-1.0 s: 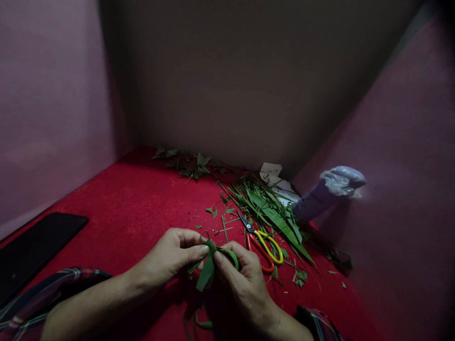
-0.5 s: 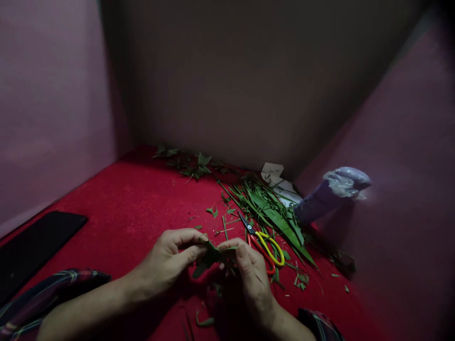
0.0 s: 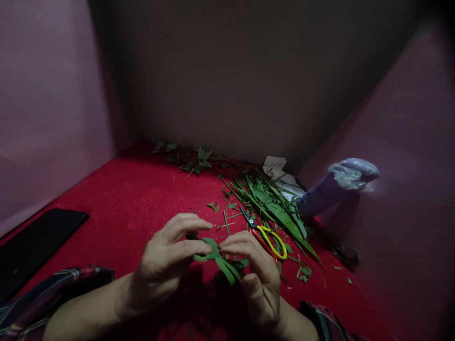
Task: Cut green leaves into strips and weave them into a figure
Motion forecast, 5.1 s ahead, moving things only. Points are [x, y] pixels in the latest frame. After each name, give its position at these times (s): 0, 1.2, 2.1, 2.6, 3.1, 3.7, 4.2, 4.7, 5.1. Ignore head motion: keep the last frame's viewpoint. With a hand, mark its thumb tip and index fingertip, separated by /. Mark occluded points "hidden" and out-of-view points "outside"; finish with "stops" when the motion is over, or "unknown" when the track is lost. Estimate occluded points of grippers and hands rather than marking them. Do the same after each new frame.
green woven leaf figure: [216, 256] [206, 261] [208, 258] [203, 251] [204, 251] [202, 250] [203, 255] [201, 262] [200, 263]
left hand: [203, 257]/[218, 256] [213, 248]/[201, 255] [212, 248]/[209, 250] [208, 240]/[201, 248] [207, 242]/[203, 250] [206, 241]/[201, 250] [206, 248]/[203, 260] [208, 252]/[204, 263] [210, 254]/[207, 263]
right hand: [250, 278]/[225, 254] [219, 248]/[220, 261] [219, 248]/[216, 252] [221, 257]/[219, 261] [218, 255]/[217, 254] [215, 256]/[216, 256] [213, 250]/[219, 266] [215, 252]/[215, 266] [214, 252]/[215, 265]

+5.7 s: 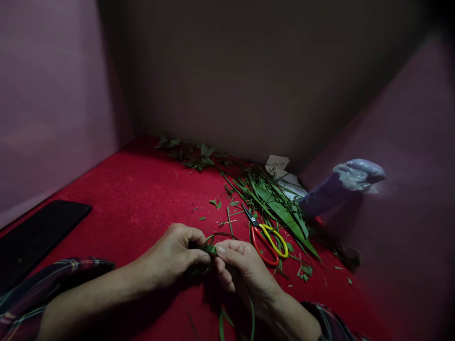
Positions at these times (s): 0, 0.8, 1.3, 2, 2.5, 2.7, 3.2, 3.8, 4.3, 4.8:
left hand: [210, 255]/[209, 263] [215, 254]/[204, 255] stops
right hand: [218, 245]/[218, 258] [218, 244]/[221, 254] [214, 248]/[221, 255] [218, 250]/[221, 258] [221, 254]/[218, 260] [219, 255]/[219, 261] [214, 257]/[220, 255] [215, 255]/[221, 255] [218, 251]/[220, 249] [220, 253]/[225, 260]

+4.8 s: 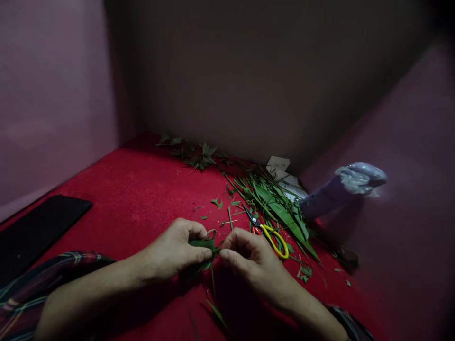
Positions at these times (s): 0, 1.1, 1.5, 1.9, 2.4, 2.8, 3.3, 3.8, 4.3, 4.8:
green woven leaf figure: [205, 256] [204, 257] [204, 257] [204, 256] [203, 256] [203, 253] [202, 259] [199, 262] stops
right hand: [222, 252]/[227, 259] [227, 256]/[223, 256] [227, 254]/[225, 253] [222, 252]/[225, 257] [217, 255]/[228, 262] [216, 253]/[223, 266] [221, 259]/[224, 272] [219, 258]/[219, 266] [216, 254]/[220, 260] [213, 255]/[221, 262]

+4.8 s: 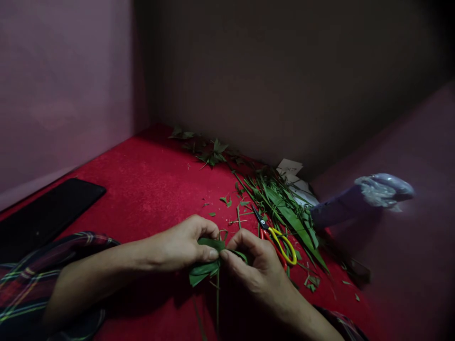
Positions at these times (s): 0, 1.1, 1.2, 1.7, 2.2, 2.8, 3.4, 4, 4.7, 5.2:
green woven leaf figure: [210, 259] [215, 249] [214, 249] [213, 251] [212, 245] [213, 246] [214, 248] [215, 249] [216, 246] [219, 250]
left hand: [224, 257]/[217, 253] [228, 255]/[218, 252] [229, 253]/[217, 250] [227, 251]/[213, 246] [226, 245]/[211, 241] [226, 245]/[213, 241] [225, 248]/[212, 242] [226, 250]/[213, 243] [228, 245]/[213, 240] [231, 255]/[217, 248]
right hand: [225, 252]/[232, 260] [226, 248]/[232, 254] [226, 246]/[232, 253] [236, 232]/[235, 239] [250, 230]/[249, 236] [245, 234]/[241, 237] [248, 231]/[241, 217] [246, 231]/[235, 223] [250, 225]/[245, 232] [234, 233]/[238, 240]

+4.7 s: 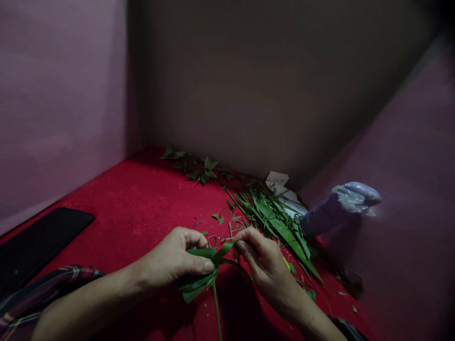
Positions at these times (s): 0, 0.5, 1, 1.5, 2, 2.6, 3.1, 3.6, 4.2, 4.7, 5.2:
left hand: [218, 266]/[204, 261] [221, 276]/[208, 270] [219, 271]/[205, 265] [216, 274]/[207, 269] [214, 280]/[209, 283] [209, 274]/[207, 284] [209, 277]/[208, 286] [209, 282]/[210, 282] [207, 285]/[202, 286] [213, 276]/[216, 258] [217, 270]/[208, 258]
right hand: [239, 243]/[235, 251] [224, 252]/[228, 259] [223, 262]/[220, 263] [225, 254]/[219, 253] [220, 256]/[213, 259] [223, 253]/[216, 260] [223, 258]/[209, 253] [227, 257]/[219, 254] [220, 268]/[212, 259] [220, 256]/[218, 260] [219, 260]/[219, 260]

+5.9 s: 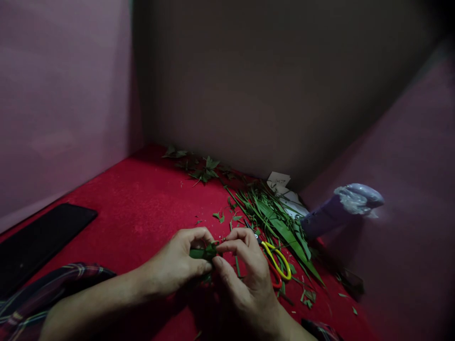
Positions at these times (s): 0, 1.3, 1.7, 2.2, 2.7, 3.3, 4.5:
left hand: [217, 267]/[212, 255] [219, 267]/[217, 252] [218, 259]/[213, 246] [217, 260]/[213, 246] [218, 264]/[214, 250] [220, 263]/[217, 245] [218, 265]/[210, 254]
right hand: [222, 258]/[218, 253] [220, 260]/[218, 265] [229, 258]/[228, 256] [230, 247]/[224, 265] [227, 257]/[227, 268] [231, 267]/[234, 279] [236, 277]/[240, 285]

